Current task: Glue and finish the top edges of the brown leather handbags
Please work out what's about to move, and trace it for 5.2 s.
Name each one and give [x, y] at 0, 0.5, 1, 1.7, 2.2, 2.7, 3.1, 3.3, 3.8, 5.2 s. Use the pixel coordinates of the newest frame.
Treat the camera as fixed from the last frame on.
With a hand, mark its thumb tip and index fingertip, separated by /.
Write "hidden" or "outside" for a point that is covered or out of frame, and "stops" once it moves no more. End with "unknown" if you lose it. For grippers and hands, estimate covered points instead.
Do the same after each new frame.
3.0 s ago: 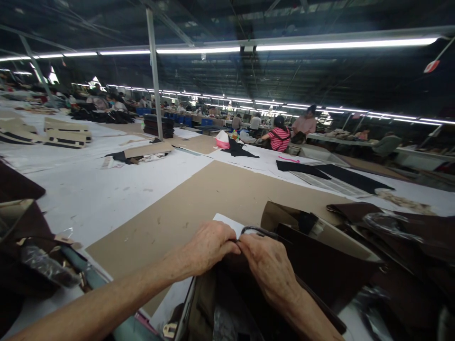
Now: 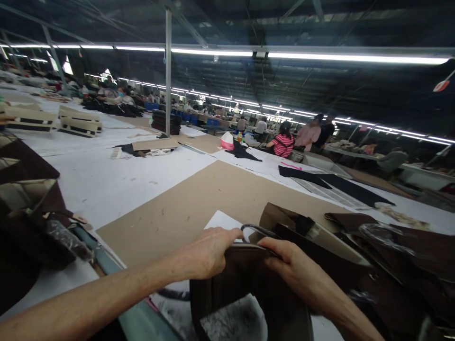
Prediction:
brown leather handbag: [249, 292] [253, 292] [249, 290] [249, 289] [245, 288] [243, 285] [242, 286] [241, 285] [230, 289] [227, 275]
left hand: [217, 256]/[241, 244] [241, 255]/[245, 251] [246, 251]/[247, 252] [246, 250]/[248, 250] [245, 250]/[248, 252] [215, 246]/[220, 236] [220, 249]/[223, 247] [219, 248]/[222, 247] [218, 247]/[226, 251] [216, 253]/[220, 256]
right hand: [272, 261]/[256, 253] [275, 268]/[264, 263] [268, 257]/[266, 269] [267, 257]/[271, 274] [256, 250]/[253, 261] [256, 250]/[263, 268] [254, 250]/[258, 266] [253, 249]/[256, 264] [230, 247]/[232, 258] [235, 283]/[229, 262]

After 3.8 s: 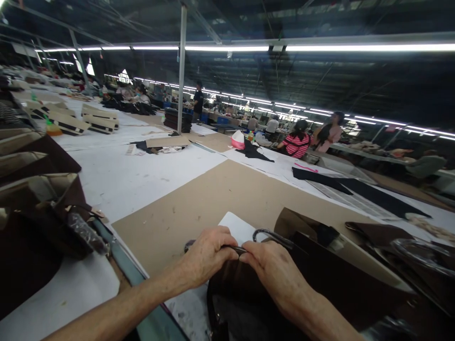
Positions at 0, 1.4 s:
brown leather handbag: [247, 303] [243, 285]
right hand: [247, 255]/[249, 267] [251, 295]/[244, 271]

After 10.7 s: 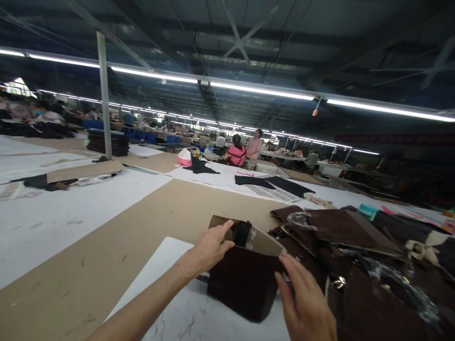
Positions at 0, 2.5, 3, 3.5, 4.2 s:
brown leather handbag: [245, 270] [208, 305] [201, 319] [185, 316] hidden
right hand: [279, 279]/[279, 259] [248, 287]/[247, 303] [244, 296]/[246, 322] [236, 337]/[223, 335] outside

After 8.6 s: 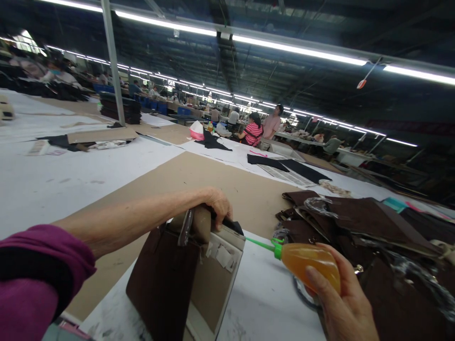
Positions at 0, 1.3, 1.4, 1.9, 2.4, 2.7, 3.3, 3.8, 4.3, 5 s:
amber glue bottle with green nozzle: [307, 265] [305, 270] [303, 268] [301, 278] [302, 279] [299, 278] [299, 283] [300, 292] [292, 314] outside
right hand: [312, 263]/[319, 247] [307, 270]/[318, 253] [307, 266]/[315, 250] [302, 278]/[311, 261] [304, 277]/[311, 261] [302, 274]/[309, 261] [302, 277]/[309, 263] [301, 286]/[308, 270] [290, 314]/[300, 288] outside/[286, 323]

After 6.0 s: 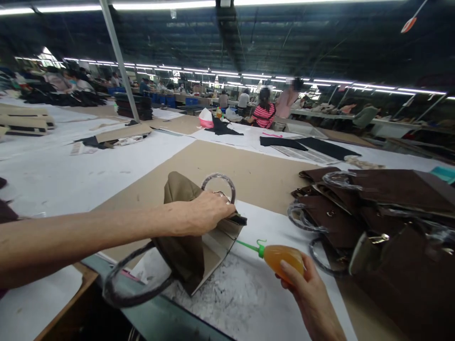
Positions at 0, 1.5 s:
brown leather handbag: [196, 239] [188, 247]
amber glue bottle with green nozzle: [283, 260] [267, 260]
left hand: [214, 212]/[224, 216] [204, 221]/[210, 227]
right hand: [285, 259]/[286, 250] [269, 255]/[273, 250]

